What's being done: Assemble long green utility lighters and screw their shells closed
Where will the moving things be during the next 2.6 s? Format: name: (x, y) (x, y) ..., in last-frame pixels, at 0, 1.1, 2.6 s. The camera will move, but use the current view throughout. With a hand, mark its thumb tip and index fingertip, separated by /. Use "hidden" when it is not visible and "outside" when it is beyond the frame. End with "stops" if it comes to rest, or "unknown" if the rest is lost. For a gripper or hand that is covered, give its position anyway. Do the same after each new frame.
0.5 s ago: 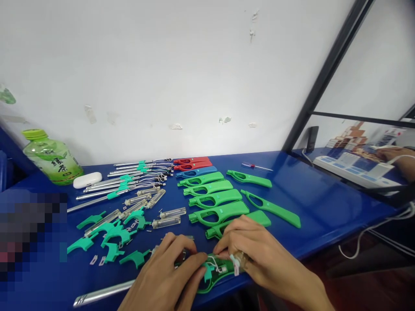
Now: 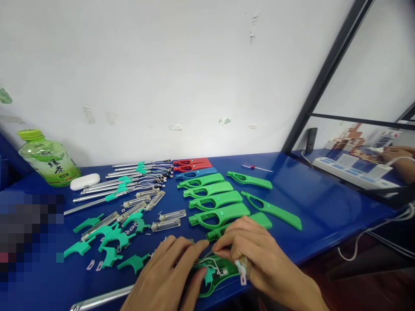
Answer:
clear lighter fuel tank: (244, 264) (229, 247) (226, 249)
green lighter body with metal nozzle: (206, 280) (215, 273) (212, 274)
left hand: (196, 264)/(206, 246) (204, 253)/(215, 258) (202, 260)/(216, 257)
right hand: (222, 248)/(230, 267) (230, 238)/(233, 252) (231, 245)/(231, 256)

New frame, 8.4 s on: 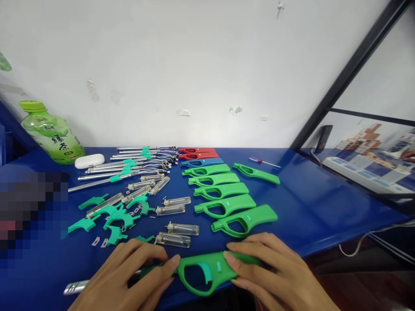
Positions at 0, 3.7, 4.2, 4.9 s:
green lighter body with metal nozzle: (188, 273) (181, 287) (175, 281) (167, 271)
green lighter shell half: (222, 268) (203, 278) (200, 272) (195, 262)
right hand: (247, 284)/(227, 264) (228, 275)/(213, 266) (268, 244)/(248, 235) (286, 207)/(277, 202)

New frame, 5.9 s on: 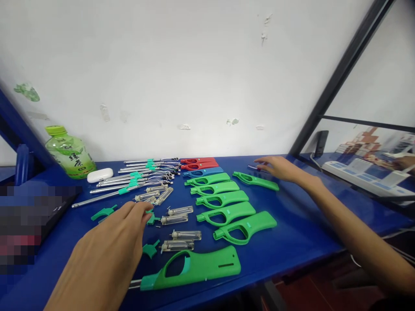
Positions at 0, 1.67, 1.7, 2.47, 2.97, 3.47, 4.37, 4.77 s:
green lighter body with metal nozzle: (172, 274) (172, 274) (172, 274) (172, 274) (172, 274) (172, 274) (172, 274) (164, 276)
small red-handled screwdriver: (259, 168) hidden hidden (244, 188) (235, 187) (241, 191) (246, 237) (247, 241)
tiny screw: hidden (187, 222) (186, 222) (191, 214) (202, 218) (213, 224) (231, 245) hidden
left hand: (142, 216)/(150, 214) (193, 224)/(187, 220) (192, 224)/(186, 220) (204, 212)/(197, 209) (209, 217)/(206, 217) (216, 224)/(214, 220) (231, 246)/(237, 235) (232, 253)/(241, 256)

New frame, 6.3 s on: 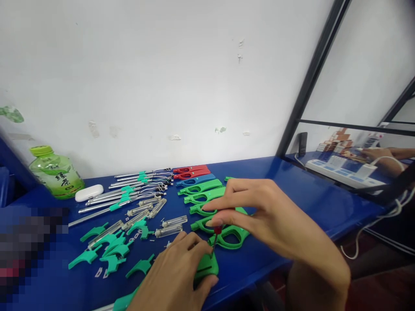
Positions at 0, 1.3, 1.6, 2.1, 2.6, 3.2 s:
green lighter body with metal nozzle: (135, 298) (144, 289) (144, 289) (142, 289) (148, 283) (147, 283)
green lighter shell half: (203, 267) (195, 269) stops
small red-handled screwdriver: (218, 230) (219, 228) (219, 231) (220, 220) (221, 218) (217, 226)
left hand: (205, 275)/(212, 261) (209, 242)/(218, 255) (211, 245)/(218, 261) (212, 244)/(221, 256) (214, 245)/(225, 253) (212, 244)/(223, 252)
right hand: (206, 218)/(204, 219) (206, 219)/(219, 219) (206, 220)/(214, 227) (199, 225)/(209, 230) (201, 225)/(204, 223) (210, 223)/(199, 226)

